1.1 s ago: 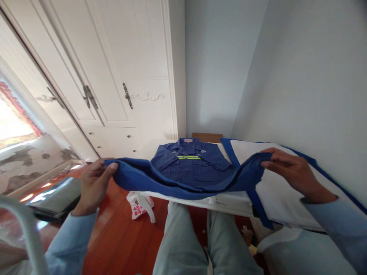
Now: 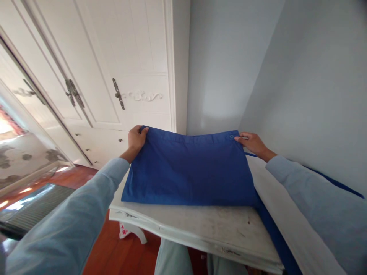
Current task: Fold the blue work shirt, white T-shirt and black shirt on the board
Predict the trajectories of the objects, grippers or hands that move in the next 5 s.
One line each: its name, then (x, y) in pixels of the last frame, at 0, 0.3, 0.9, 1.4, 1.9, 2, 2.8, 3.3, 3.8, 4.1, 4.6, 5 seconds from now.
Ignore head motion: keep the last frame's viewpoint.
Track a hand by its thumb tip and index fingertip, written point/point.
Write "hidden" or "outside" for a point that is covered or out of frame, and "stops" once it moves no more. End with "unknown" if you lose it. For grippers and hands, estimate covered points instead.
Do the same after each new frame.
blue work shirt: (188, 170) (188, 168) (194, 174) (194, 175) (188, 172) stops
left hand: (147, 128)/(146, 131) (153, 128)/(153, 132) (161, 141)/(160, 144) (162, 142)/(159, 144) (187, 150)/(187, 147) (185, 152)/(185, 148) (167, 156)/(166, 152) (157, 159)/(157, 154) (188, 169)/(188, 160) (173, 172)/(173, 165) (160, 175)/(160, 168) (185, 180)/(186, 168)
right hand: (233, 138)/(235, 140) (227, 138)/(231, 142) (223, 149)/(228, 152) (224, 151)/(227, 152) (188, 152)/(185, 147) (186, 155)/(185, 149) (207, 158)/(210, 153) (212, 159)/(213, 153) (184, 167)/(186, 159) (196, 174)/(198, 164) (220, 176)/(220, 166) (193, 182)/(196, 167)

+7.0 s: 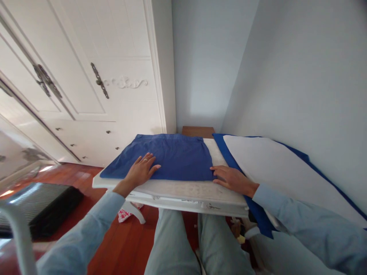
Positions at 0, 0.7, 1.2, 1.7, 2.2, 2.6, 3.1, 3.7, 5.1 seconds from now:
left hand: (158, 166)/(155, 159) (160, 169)/(159, 159) (160, 169)/(160, 159) (161, 169)/(161, 159) (160, 168)/(159, 159) (160, 168)/(159, 159) (160, 168)/(159, 159) (160, 168)/(159, 159) (173, 171)/(168, 162)
right hand: (214, 180)/(212, 177) (220, 178)/(218, 179) (169, 169)/(169, 158) (179, 177)/(178, 165) (191, 175)/(191, 162) (214, 160)/(213, 156) (213, 166)/(214, 164) (213, 166)/(215, 165) (218, 164)/(213, 158)

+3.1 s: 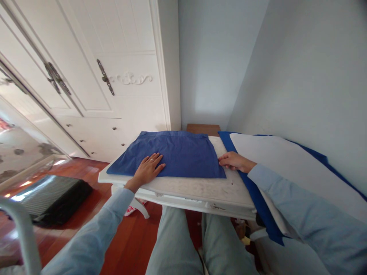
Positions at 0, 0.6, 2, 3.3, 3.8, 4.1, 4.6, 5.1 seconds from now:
left hand: (164, 165)/(163, 156) (163, 165)/(163, 156) (176, 169)/(172, 160) (129, 157)/(127, 157) (130, 159)/(129, 156) (132, 158)/(132, 152) (169, 178)/(171, 164) (157, 180)/(160, 166)
right hand: (218, 165)/(219, 163) (218, 165)/(220, 164) (224, 163)/(218, 157) (185, 167)/(183, 164) (185, 166)/(183, 164) (185, 166)/(183, 164) (185, 167)/(182, 164) (200, 177)/(194, 167)

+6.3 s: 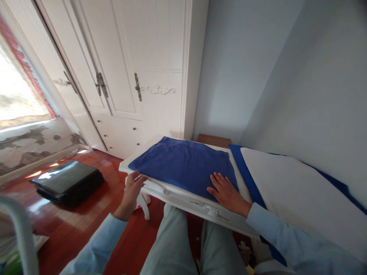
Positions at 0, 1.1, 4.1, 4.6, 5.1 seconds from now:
blue work shirt: (185, 165) (186, 166) (280, 190) (324, 207) (299, 194)
left hand: (147, 176)/(143, 172) (196, 189)/(198, 191) (215, 128)/(215, 128) (247, 132)/(247, 131) (243, 140)/(243, 139)
right hand: (206, 189)/(209, 177) (227, 211)/(216, 199) (353, 177)/(337, 173) outside outside

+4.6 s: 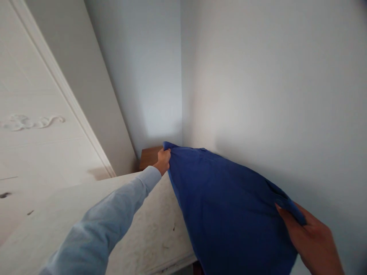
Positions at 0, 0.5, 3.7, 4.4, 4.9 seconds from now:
blue work shirt: (227, 210) (217, 193) (219, 200) stops
right hand: (277, 204)/(272, 200) (256, 196)/(258, 201) outside outside outside

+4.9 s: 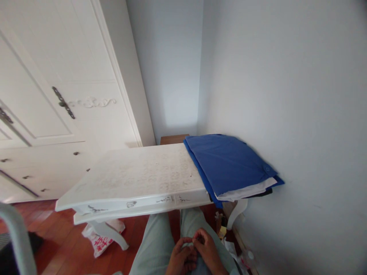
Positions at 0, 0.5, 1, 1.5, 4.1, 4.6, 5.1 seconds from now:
blue work shirt: (227, 162) (227, 162) (227, 162) (227, 162) (219, 160) (177, 168) (188, 173)
left hand: (193, 244)/(192, 242) (192, 243)/(191, 242) (192, 244)/(191, 242) (192, 243)/(191, 243) (244, 186)/(244, 178) (160, 190)/(159, 190) unknown

